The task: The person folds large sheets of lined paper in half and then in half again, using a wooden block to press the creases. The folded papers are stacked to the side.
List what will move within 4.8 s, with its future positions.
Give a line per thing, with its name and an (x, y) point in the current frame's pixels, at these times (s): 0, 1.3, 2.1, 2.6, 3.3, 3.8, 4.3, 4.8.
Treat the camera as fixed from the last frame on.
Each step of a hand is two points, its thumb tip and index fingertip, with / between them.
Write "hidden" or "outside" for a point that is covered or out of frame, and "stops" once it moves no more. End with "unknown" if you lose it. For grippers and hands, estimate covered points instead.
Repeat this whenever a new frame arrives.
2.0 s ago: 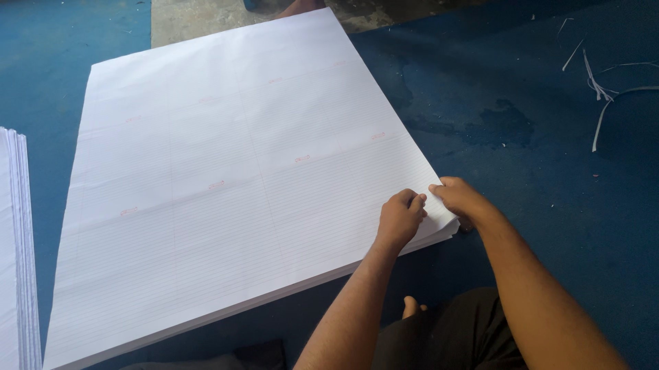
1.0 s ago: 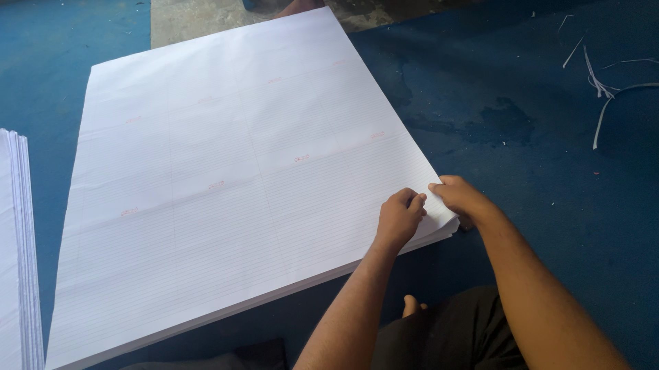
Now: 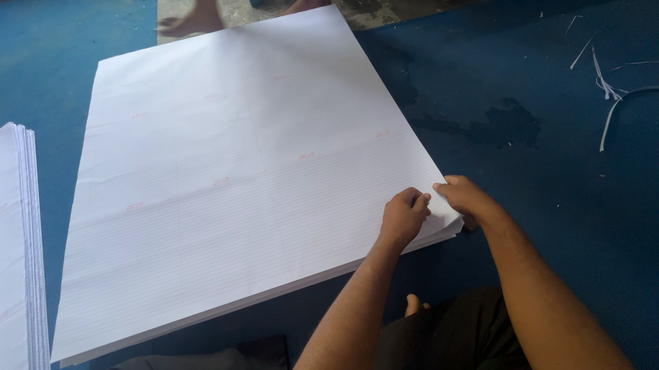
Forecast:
batch of large lined paper sheets: (250, 166) (249, 165) (251, 166) (249, 168) (247, 169) (229, 178) (230, 178) (238, 169)
left hand: (427, 194)/(427, 205) (419, 176)/(424, 202) (422, 188)/(424, 201) (414, 185)/(424, 201) (397, 173)/(400, 181) (355, 159)/(372, 165) (332, 148)/(353, 151) (332, 146)/(358, 147)
right hand: (435, 185)/(440, 187) (438, 180)/(426, 187) (426, 188)/(426, 191) (434, 190)/(439, 205) (452, 210)/(463, 228) (401, 243)/(411, 247) (426, 256)/(448, 265) (424, 235)/(447, 256)

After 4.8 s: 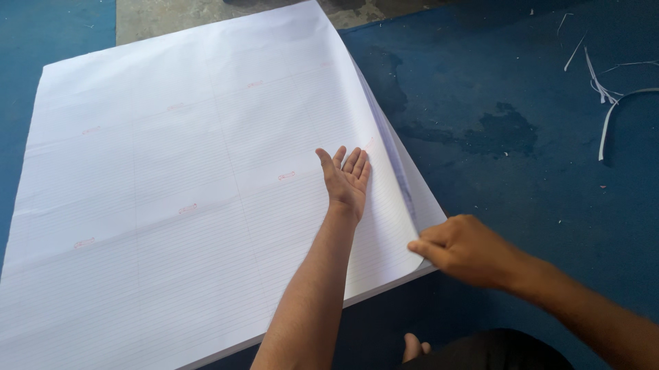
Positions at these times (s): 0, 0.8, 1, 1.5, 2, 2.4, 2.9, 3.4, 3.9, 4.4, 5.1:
left hand: (317, 151)/(344, 150) (301, 129)/(329, 133) (299, 122)/(325, 127) (348, 114)/(333, 118) (356, 116)/(335, 119) (357, 117)/(335, 118) (356, 121)/(361, 127) (355, 121)/(356, 134) (351, 124)/(316, 102) (351, 112)/(360, 115) (367, 117)/(353, 114)
right hand: (416, 248)/(441, 269) (427, 277)/(459, 283) (428, 269)/(459, 277) (426, 270)/(457, 277) (427, 268)/(455, 277) stops

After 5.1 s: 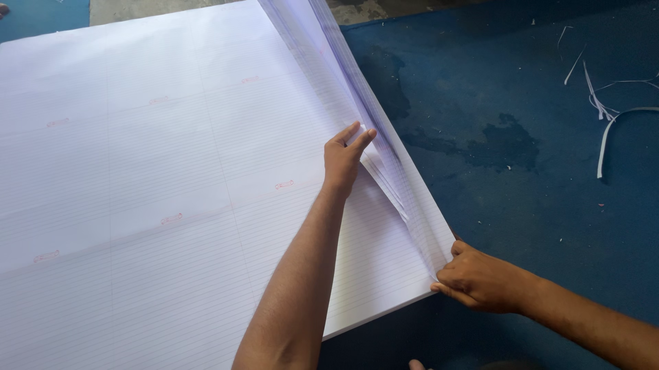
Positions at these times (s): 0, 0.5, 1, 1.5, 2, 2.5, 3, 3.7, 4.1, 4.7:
batch of large lined paper sheets: (198, 187) (200, 174) (203, 170) (208, 168) stops
left hand: (375, 131)/(359, 126) (373, 122)/(361, 113) (369, 123)/(362, 113) (365, 128)/(369, 107) (387, 121)/(367, 112) (385, 125)/(367, 114) (384, 127)/(369, 112) (373, 131)/(373, 112) (390, 119)/(372, 114) (389, 121)/(373, 112)
right hand: (433, 291)/(460, 300) (430, 278)/(452, 285) (430, 275)/(454, 281) (432, 273)/(455, 281) (432, 268)/(459, 279) (433, 270)/(457, 280) stops

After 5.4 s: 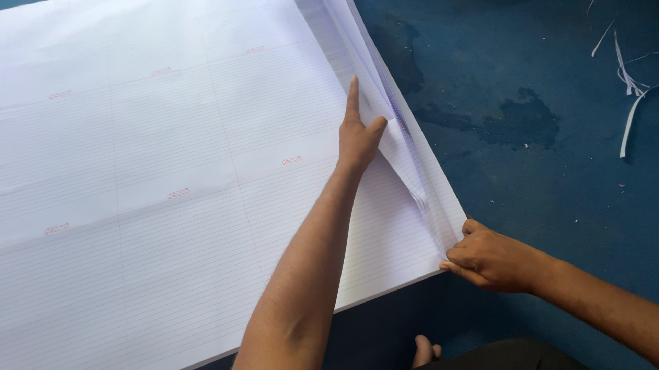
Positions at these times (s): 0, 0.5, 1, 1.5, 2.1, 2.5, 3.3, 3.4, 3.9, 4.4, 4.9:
batch of large lined paper sheets: (205, 161) (204, 163) (202, 163) (204, 162) (203, 162) (212, 162) (218, 164) (219, 164) (222, 149) (231, 144) (227, 140)
left hand: (381, 123)/(357, 83) (391, 107)/(380, 104) (376, 113)/(378, 121) (372, 109)/(376, 120) (365, 104)/(371, 112) (357, 94)/(347, 88) (354, 95)/(360, 101) (369, 113)/(378, 122) (418, 197)/(432, 230) (386, 261)/(400, 265) (193, 284)/(211, 279)
right hand: (442, 270)/(465, 279) (441, 271)/(463, 280) (440, 270)/(463, 279) (445, 224)/(485, 230) (426, 149)/(412, 148) (437, 142)/(415, 152) (430, 184)/(438, 175) (429, 186)/(435, 178) (447, 203)/(447, 187) (464, 189)/(451, 180) (461, 189)/(456, 180)

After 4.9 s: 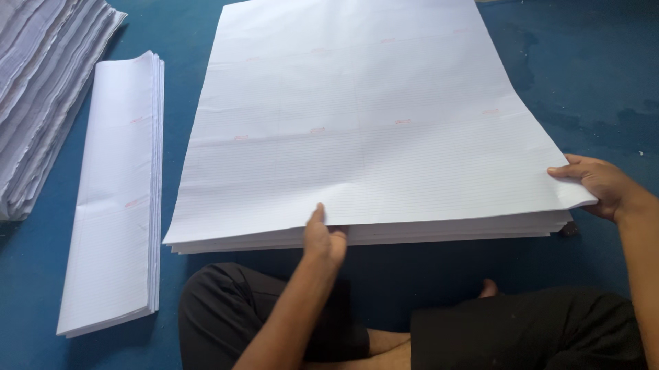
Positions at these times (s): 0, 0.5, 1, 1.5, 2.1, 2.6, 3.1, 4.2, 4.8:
batch of large lined paper sheets: (357, 109) (359, 103) (360, 104) (367, 108) (374, 119) (374, 120) (374, 127) (362, 117) (352, 38)
left hand: (318, 206)/(326, 212) (216, 208)/(227, 207) (178, 200)/(187, 209) (204, 164)/(201, 171) (228, 117)/(219, 120) (235, 70)/(223, 72) (249, 59)/(237, 59) (234, 34)/(231, 39) outside
right hand: (553, 169)/(550, 166) (546, 177)/(547, 171) (544, 177)/(547, 177) (524, 133)/(535, 142) (511, 84)/(535, 76) (494, 57)/(511, 43) (470, 36)/(493, 37) outside outside

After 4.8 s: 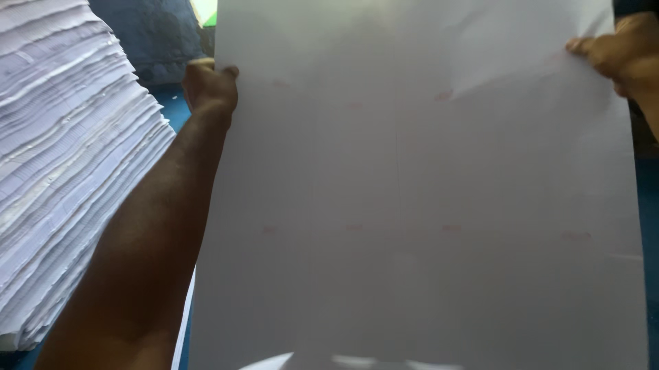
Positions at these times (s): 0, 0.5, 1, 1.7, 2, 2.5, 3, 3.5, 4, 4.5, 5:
batch of large lined paper sheets: (410, 190) (407, 84) (406, 104) (415, 129) (412, 193) (408, 278) (419, 332) (429, 321) (423, 297) (419, 294) (418, 293)
left hand: (236, 71)/(232, 83) (188, 9)/(188, 19) (219, 61)/(221, 74) (181, 12)/(169, 20) (181, 37)/(171, 44) (242, 144)/(236, 151) (258, 186)/(250, 192) (264, 204)/(255, 205) (260, 221)/(258, 218) (259, 226)/(255, 217) (250, 252)/(246, 253)
right hand: (573, 37)/(612, 32) outside (629, 3)/outside outside (623, 5)/(638, 2) (572, 116)/(582, 113) (571, 185)/(579, 184) (559, 200)/(565, 199) (548, 204)/(552, 203) (549, 217)/(549, 217) (567, 247)/(568, 247)

